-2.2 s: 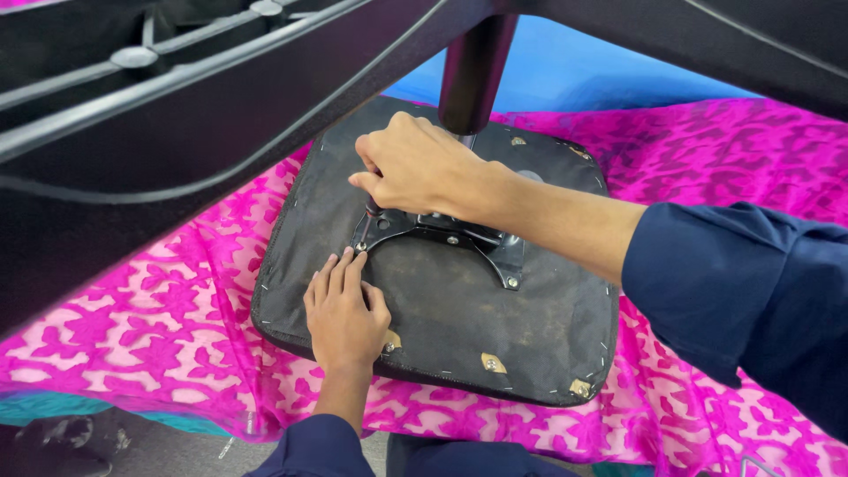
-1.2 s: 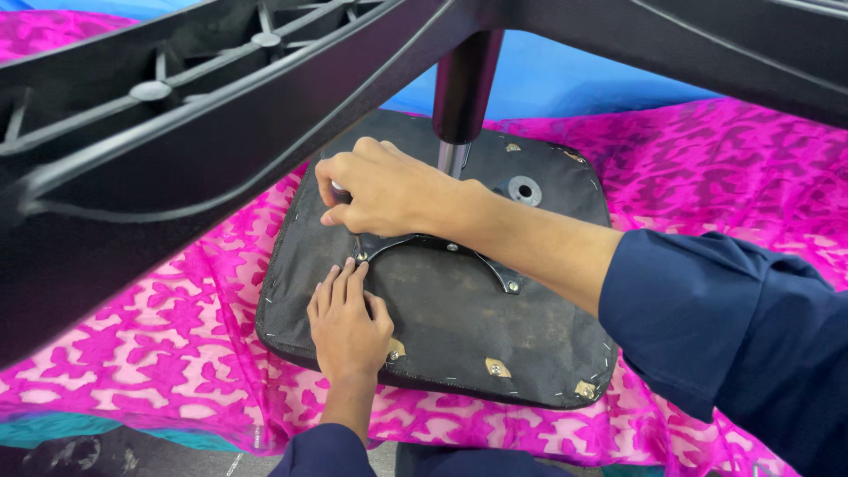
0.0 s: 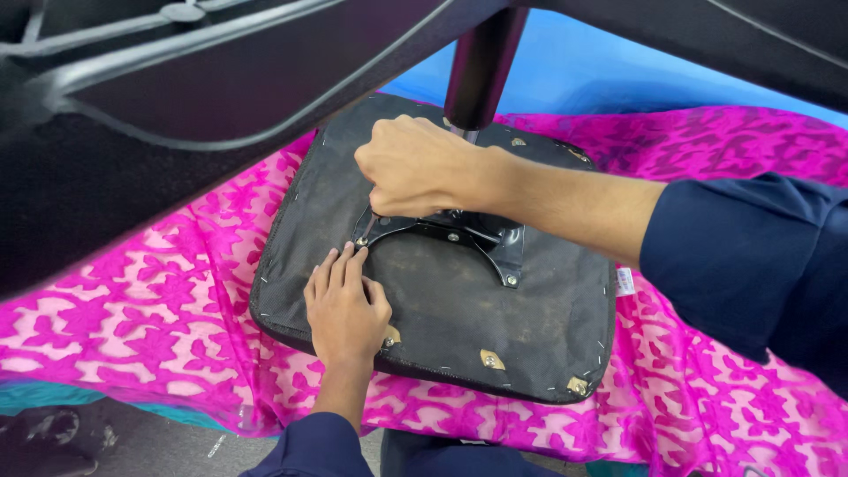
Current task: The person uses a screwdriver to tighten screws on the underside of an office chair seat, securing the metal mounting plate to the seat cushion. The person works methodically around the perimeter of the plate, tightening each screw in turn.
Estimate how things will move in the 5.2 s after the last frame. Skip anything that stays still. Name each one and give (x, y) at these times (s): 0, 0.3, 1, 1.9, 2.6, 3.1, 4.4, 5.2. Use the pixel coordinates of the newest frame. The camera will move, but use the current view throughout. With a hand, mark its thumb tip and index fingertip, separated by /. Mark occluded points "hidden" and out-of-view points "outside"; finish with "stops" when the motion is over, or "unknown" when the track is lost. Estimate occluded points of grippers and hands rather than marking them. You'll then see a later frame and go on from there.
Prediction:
red and black screwdriver: (376, 212) (395, 208) (387, 205) (363, 208) (393, 204) (389, 206) (361, 199) (390, 212)
right hand: (396, 190)/(411, 184) (419, 205)/(428, 193) (411, 204)/(385, 203) (383, 185)/(394, 174) (408, 208)/(415, 188) (409, 212)/(388, 199) (384, 186)/(360, 193) (393, 203)/(421, 187)

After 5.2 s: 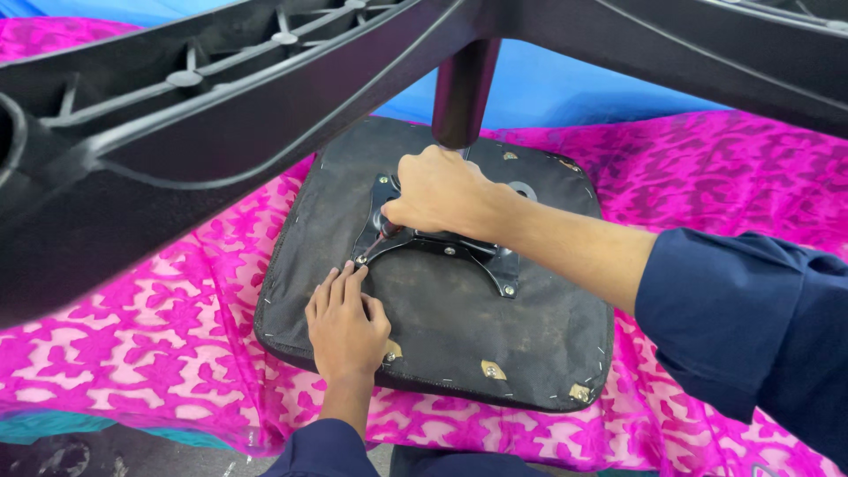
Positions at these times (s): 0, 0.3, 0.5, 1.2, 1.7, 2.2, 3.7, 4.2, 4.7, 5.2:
red and black screwdriver: (390, 227) (395, 227) (399, 230) (402, 214) (392, 221) (384, 231) (368, 229) (374, 224) (387, 226) (383, 225)
right hand: (391, 218)/(419, 202) (399, 227)/(426, 207) (405, 236)/(418, 211) (398, 214)/(415, 198) (413, 220)/(386, 217) (411, 225)/(394, 234) (347, 199)/(368, 181) (377, 216)/(396, 205) (408, 230)/(389, 216) (406, 226)/(383, 220)

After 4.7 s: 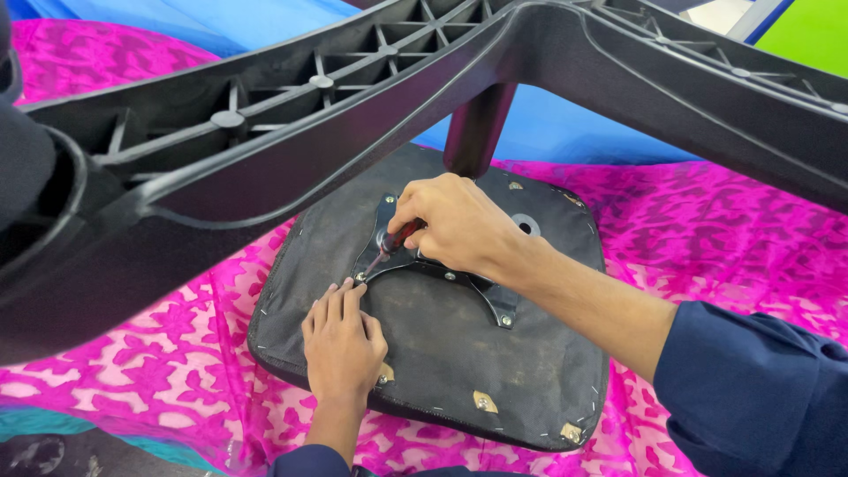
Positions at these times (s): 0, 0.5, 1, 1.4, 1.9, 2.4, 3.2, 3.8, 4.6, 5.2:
red and black screwdriver: (394, 240) (390, 239) (386, 237) (387, 238) (385, 237) (379, 239) (373, 234) (376, 245) (397, 241) (393, 244)
right hand: (413, 245)/(396, 230) (412, 242)/(390, 234) (407, 236)/(386, 235) (411, 237)/(386, 233) (415, 233)/(389, 229) (411, 235)/(401, 246) (392, 218)/(372, 226) (367, 213)/(400, 212) (411, 248)/(405, 223) (426, 241)/(397, 232)

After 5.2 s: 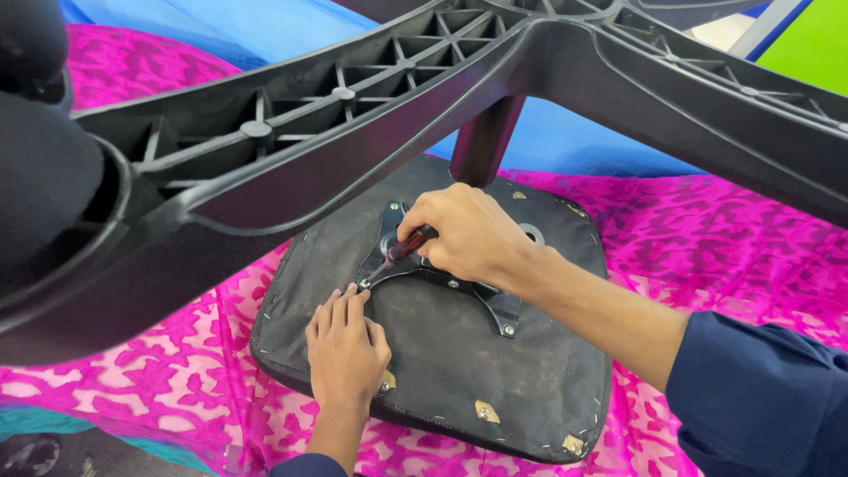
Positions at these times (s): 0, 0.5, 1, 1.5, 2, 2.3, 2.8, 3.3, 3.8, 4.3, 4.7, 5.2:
red and black screwdriver: (401, 249) (377, 249) (382, 240) (387, 247) (389, 242) (389, 239) (398, 249) stops
left hand: (367, 321)/(360, 295) (368, 321)/(361, 294) (367, 320)/(360, 293) (367, 319)/(360, 293) (368, 318)/(360, 291) (368, 319)/(360, 292) (368, 322)/(363, 296) (373, 324)/(371, 300) (369, 322)/(369, 303) (368, 322)/(367, 304) (357, 293)/(359, 296) (358, 294)/(359, 283)
right hand: (434, 246)/(406, 237) (398, 235)/(386, 240) (391, 222)/(383, 211) (373, 207)/(413, 222) (369, 222)/(412, 214) (404, 246)/(385, 209) (414, 258)/(404, 239) (413, 256)/(397, 239) (420, 250)/(408, 228) (409, 246)/(403, 221) (424, 240)/(415, 226) (411, 256)/(425, 246)

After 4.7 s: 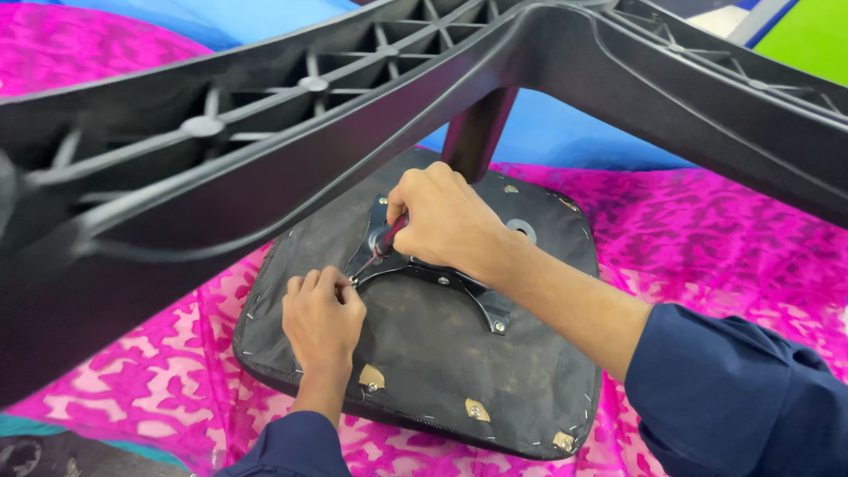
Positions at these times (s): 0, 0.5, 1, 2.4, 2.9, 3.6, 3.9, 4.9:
red and black screwdriver: (387, 241) (384, 244) (389, 248) (588, 310) (567, 330) (556, 330) (580, 340) (590, 378)
left hand: (342, 287)/(344, 290) (344, 287)/(344, 276) (344, 285)/(346, 273) (356, 278)/(366, 245) (447, 320)/(451, 302) (442, 323)/(446, 302) (442, 324)/(447, 303) (450, 333)/(457, 320)
right hand: (409, 232)/(399, 218) (396, 248)/(410, 239) (388, 231)/(417, 231) (610, 318)/(614, 296) (577, 341)/(591, 309) (583, 307)/(583, 301) (585, 340)/(606, 309) (587, 386)/(606, 351)

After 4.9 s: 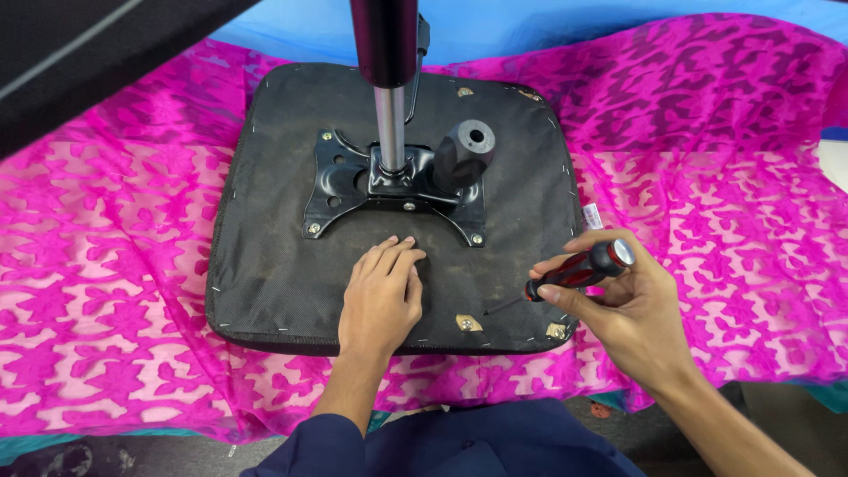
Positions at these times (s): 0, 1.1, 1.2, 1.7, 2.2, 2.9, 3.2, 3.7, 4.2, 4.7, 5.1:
red and black screwdriver: (554, 281) (528, 290) (523, 283) (514, 275) (515, 294) (507, 278) (523, 295) (508, 282) (510, 285) (510, 290) (502, 289)
right hand: (551, 289)/(566, 250) (512, 301)/(543, 262) (498, 286)/(525, 259) (506, 259)/(503, 243) (503, 273)/(537, 263) (518, 257)/(511, 241) (512, 264)/(548, 263) (522, 269)/(518, 237) (494, 280)/(531, 260) (503, 257)/(522, 260) (506, 268)/(496, 249)

